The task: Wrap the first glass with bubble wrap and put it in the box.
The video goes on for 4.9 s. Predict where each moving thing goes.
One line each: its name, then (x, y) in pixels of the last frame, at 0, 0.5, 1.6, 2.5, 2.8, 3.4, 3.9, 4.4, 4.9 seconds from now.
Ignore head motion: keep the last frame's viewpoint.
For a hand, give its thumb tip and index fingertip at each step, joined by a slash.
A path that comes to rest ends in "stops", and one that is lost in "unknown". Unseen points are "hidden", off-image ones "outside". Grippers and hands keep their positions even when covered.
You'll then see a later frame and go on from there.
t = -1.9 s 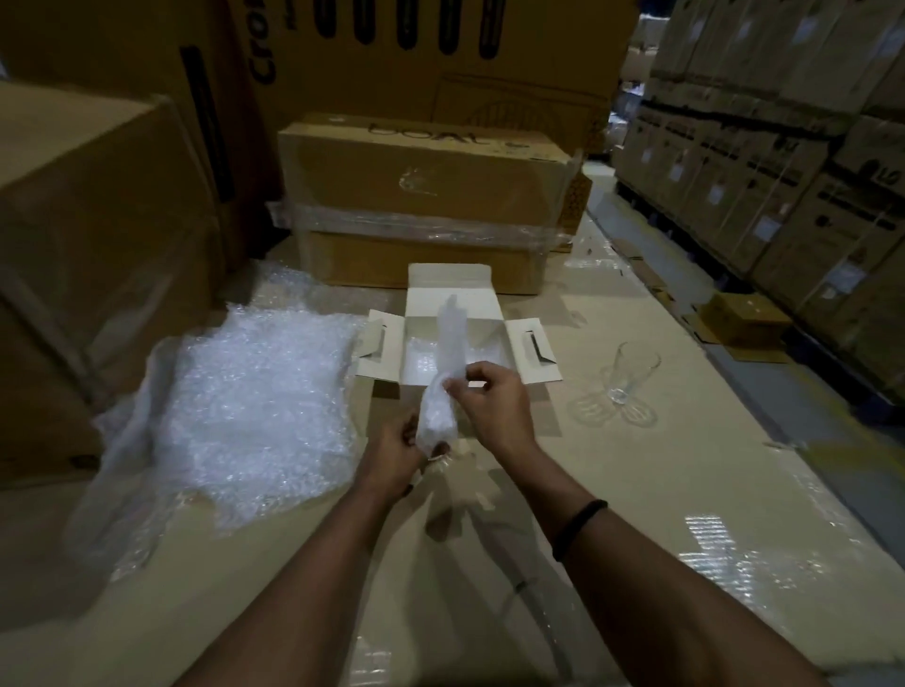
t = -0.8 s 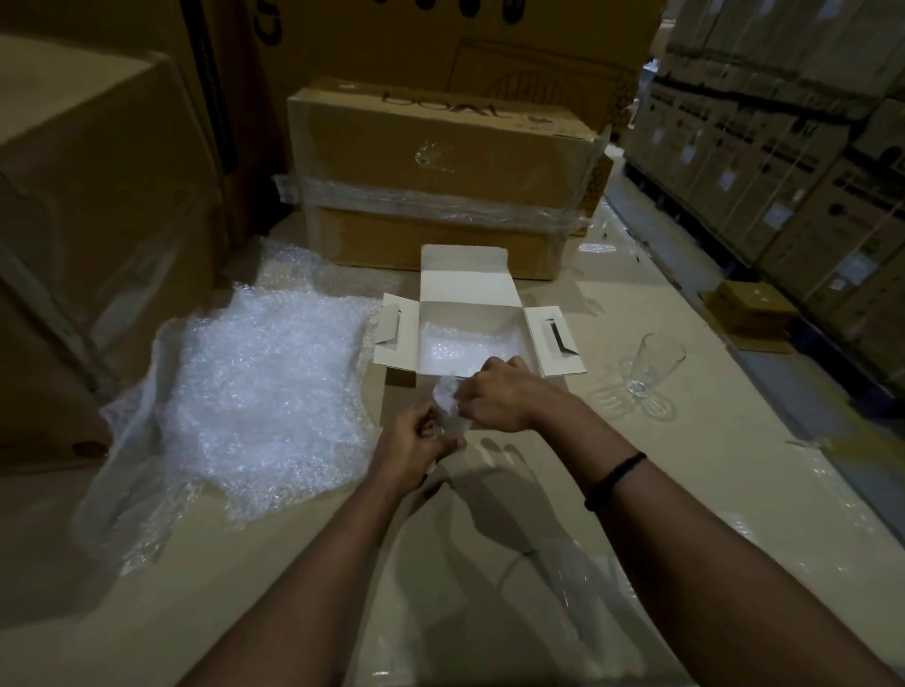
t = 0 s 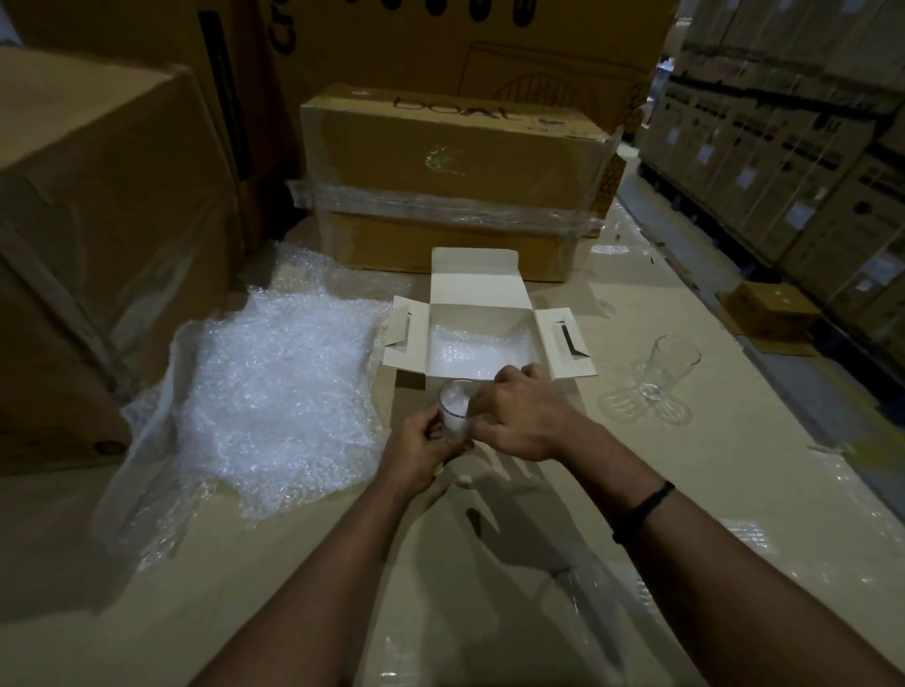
bubble wrap piece: hidden hidden (321, 372) (599, 469) (586, 462) (588, 465) (593, 493) (604, 492) (609, 487)
left hand: (470, 446)/(467, 418) (469, 444)/(465, 414) (315, 368)/(328, 356) (555, 440)/(560, 451) (533, 471)/(547, 440) (558, 474)/(498, 442) (545, 482)/(515, 425) (569, 521)/(558, 468) (544, 463)/(539, 419)
right hand: (467, 422)/(473, 431) (452, 404)/(451, 415) (501, 441)/(491, 435) (648, 442)/(641, 412) (649, 425)/(652, 412) (668, 453)/(663, 459) (626, 458)/(650, 444) (637, 473)/(637, 444) (671, 462)/(667, 435)

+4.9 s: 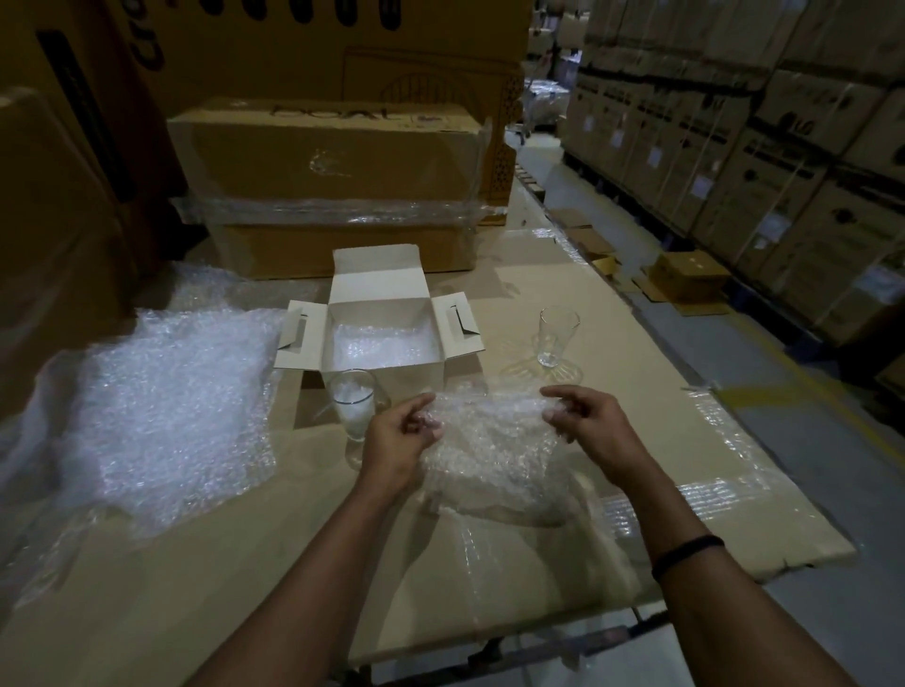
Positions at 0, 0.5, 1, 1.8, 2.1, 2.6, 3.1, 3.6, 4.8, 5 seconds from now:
bubble wrap piece: (495, 449) (509, 406) (477, 444) (432, 444) (430, 388) (348, 371) (334, 381) (346, 383) (352, 383) (355, 385)
left hand: (434, 436)/(428, 397) (437, 368)/(442, 373) (402, 449)/(424, 441) (375, 456)/(378, 446) (379, 435)/(354, 407) (370, 427)/(360, 406) (372, 428)/(361, 403) (373, 429)/(361, 399) (369, 417)/(366, 402) (362, 409)/(365, 397)
right hand: (546, 417)/(543, 394) (563, 383)/(568, 379) (547, 435)/(537, 427) (479, 434)/(455, 417) (459, 397)/(446, 388) (368, 374)/(367, 373) (350, 382)/(371, 384) (366, 379)/(355, 370) (341, 399)/(363, 386) (343, 412)/(359, 392)

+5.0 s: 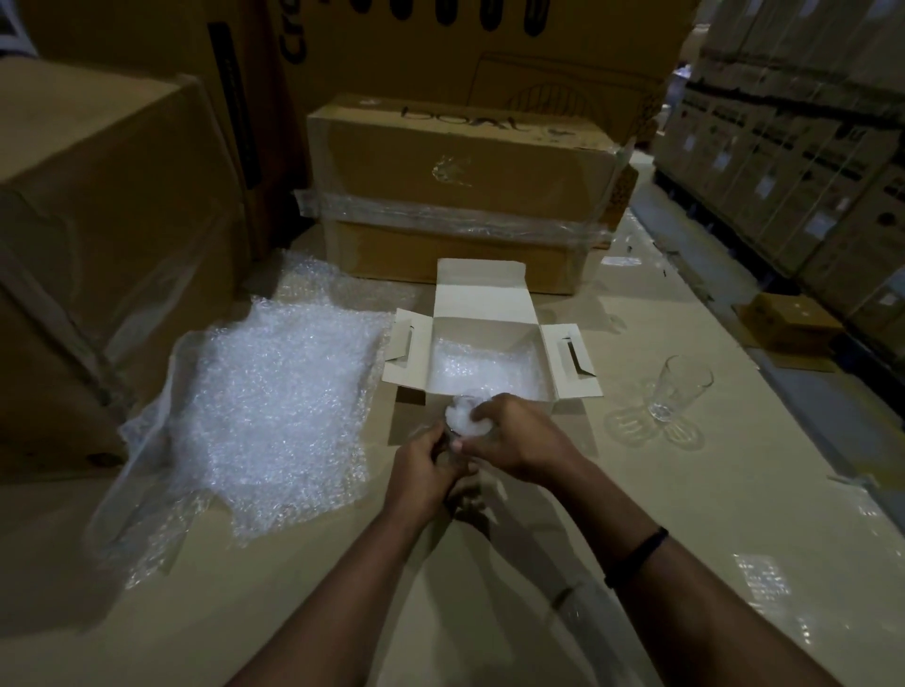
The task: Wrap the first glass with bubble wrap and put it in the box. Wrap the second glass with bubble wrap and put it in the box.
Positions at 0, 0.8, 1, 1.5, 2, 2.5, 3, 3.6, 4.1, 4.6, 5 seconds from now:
clear drinking glass: (464, 431) (463, 377) (461, 376) (463, 366) stops
clear drinking glass: (677, 388) (677, 388) (677, 388) (677, 388) (677, 388) (677, 388) (638, 414) (504, 432) stops
bubble wrap piece: (467, 416) (460, 376) (458, 376) (462, 365) stops
bubble wrap piece: hidden hidden hidden hidden hidden hidden hidden (292, 400) (305, 430) (387, 467) (543, 494)
bubble wrap piece: hidden hidden hidden hidden hidden hidden hidden hidden hidden (330, 566) (432, 540)
left hand: (467, 441)/(471, 428) (451, 434)/(438, 413) (450, 432)/(438, 410) (449, 430)/(440, 408) (445, 433)/(444, 412) (512, 484)/(494, 456) (516, 490)/(493, 466) (321, 447)/(312, 429) (361, 455)/(367, 454) (434, 554)/(426, 526) (522, 568)/(492, 583)
right hand: (453, 444)/(466, 422) (450, 350)/(464, 363) (446, 354)/(478, 339) (454, 368)/(478, 373) (503, 361)/(530, 352) (664, 401)/(721, 400) (617, 423)/(642, 404) (487, 454)/(506, 433) (465, 476)/(468, 502) (431, 439)/(424, 462) (607, 523)/(585, 512)

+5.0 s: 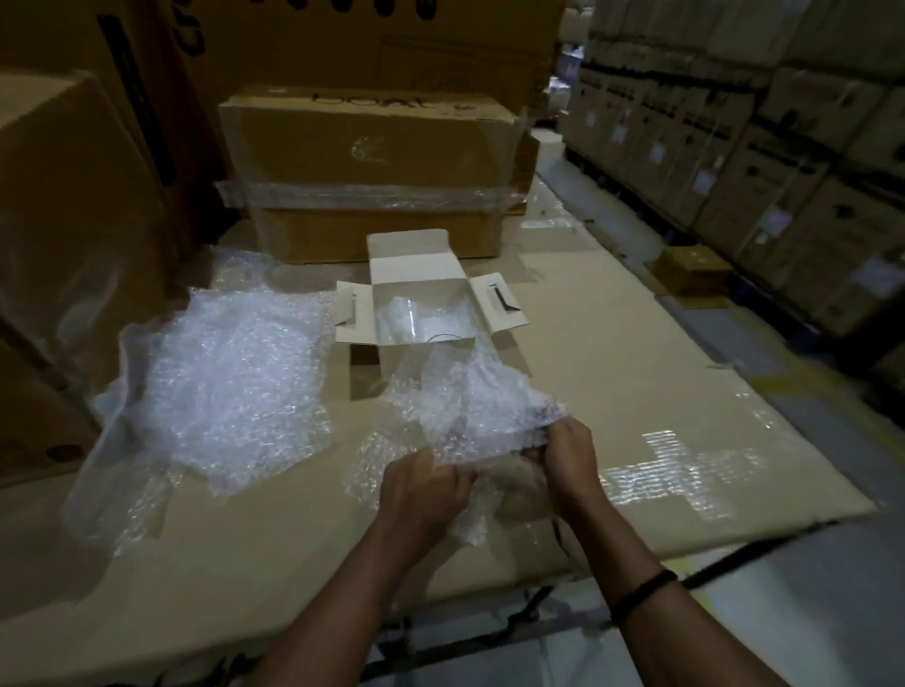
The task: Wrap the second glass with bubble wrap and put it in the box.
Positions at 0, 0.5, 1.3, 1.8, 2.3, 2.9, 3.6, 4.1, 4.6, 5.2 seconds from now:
clear drinking glass: (444, 354) (444, 354) (444, 354) (444, 354) (444, 354) (444, 354) (444, 354) (444, 354) (442, 367) (438, 373)
bubble wrap piece: (484, 407) (534, 393) (544, 429) (549, 420) (509, 441) (507, 432) (491, 449) (505, 401) (519, 350) (429, 341)
bubble wrap piece: (396, 460) (370, 404) (317, 445) stops
left hand: (474, 465)/(453, 488) (374, 452)/(382, 436) (508, 459)/(501, 435) (486, 484)/(499, 431) (458, 430)/(453, 400) (470, 447)/(461, 436) (441, 452)/(460, 438) (444, 419)/(407, 371) (454, 395)/(414, 365) (457, 388)/(439, 375)
right hand: (537, 417)/(519, 414) (599, 387)/(569, 385) (557, 392)/(582, 379) (615, 364)/(605, 345) (512, 502)/(490, 454) (557, 415)/(547, 411) (497, 433)/(498, 413) (533, 398)/(529, 395) (530, 384)/(533, 363) (455, 354)/(453, 367)

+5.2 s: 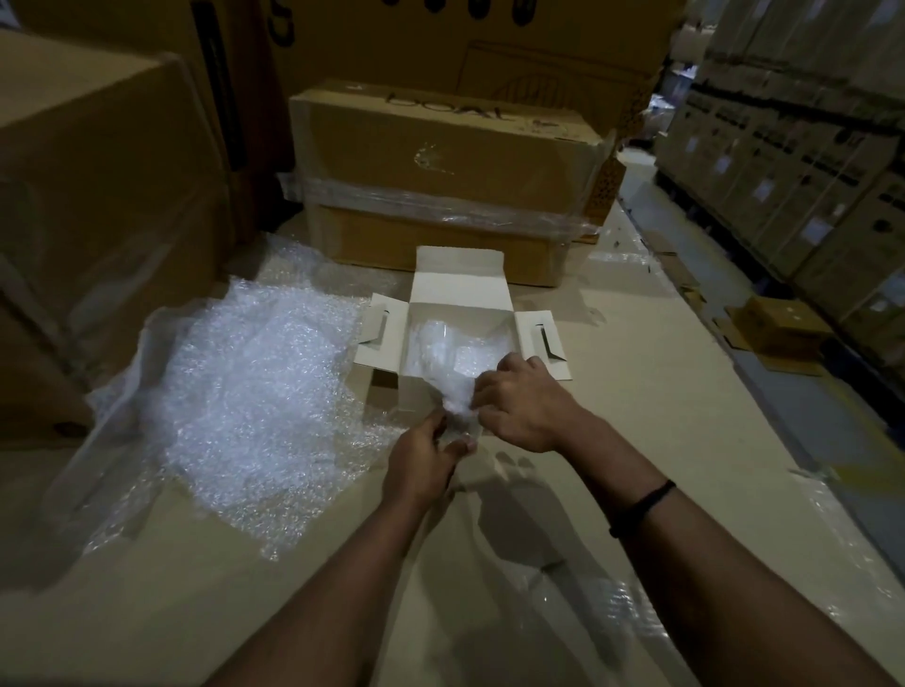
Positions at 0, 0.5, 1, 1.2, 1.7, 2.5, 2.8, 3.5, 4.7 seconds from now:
bubble wrap piece: (452, 385) (466, 409) (461, 418) stops
bubble wrap piece: (308, 477) (308, 477) (308, 477) (308, 477) (306, 468) (472, 542) (563, 531) (513, 538) (531, 512)
left hand: (476, 440)/(461, 419) (476, 438)/(460, 404) (476, 434)/(462, 405) (479, 440)/(463, 413) (370, 446)/(360, 424) (515, 600)/(528, 565) (552, 578)/(546, 519) (487, 517)/(485, 497) (491, 526)/(496, 499)
right hand: (477, 409)/(475, 417) (457, 400)/(466, 419) (446, 376)/(448, 391) (525, 377)/(505, 395) (492, 481)/(507, 467) (539, 512)/(543, 503) (617, 484)/(629, 476) (536, 490)/(520, 476) (591, 485)/(568, 467)

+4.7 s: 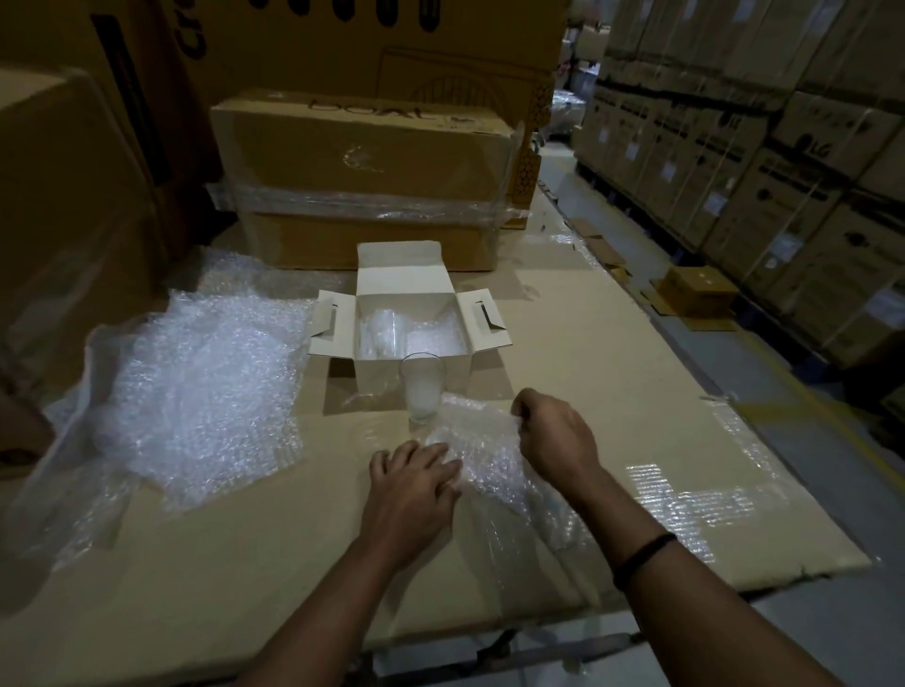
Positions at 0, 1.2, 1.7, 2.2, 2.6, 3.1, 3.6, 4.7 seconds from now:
bubble wrap piece: (488, 456) (440, 459) (442, 459) (492, 368) (418, 350) (413, 364) (420, 364) (420, 369)
left hand: (456, 478)/(458, 458) (426, 476)/(436, 448) (409, 473)/(429, 449) (442, 410)/(419, 398) (440, 407)/(419, 384) (442, 411)/(426, 399) (444, 405)/(422, 392) (440, 406)/(419, 390)
right hand: (537, 429)/(516, 417) (484, 498)/(486, 483) (475, 460)/(459, 445) (520, 390)/(509, 370) (438, 353)/(436, 338) (424, 379)/(423, 380) (432, 365)/(410, 353) (417, 384)/(436, 338)

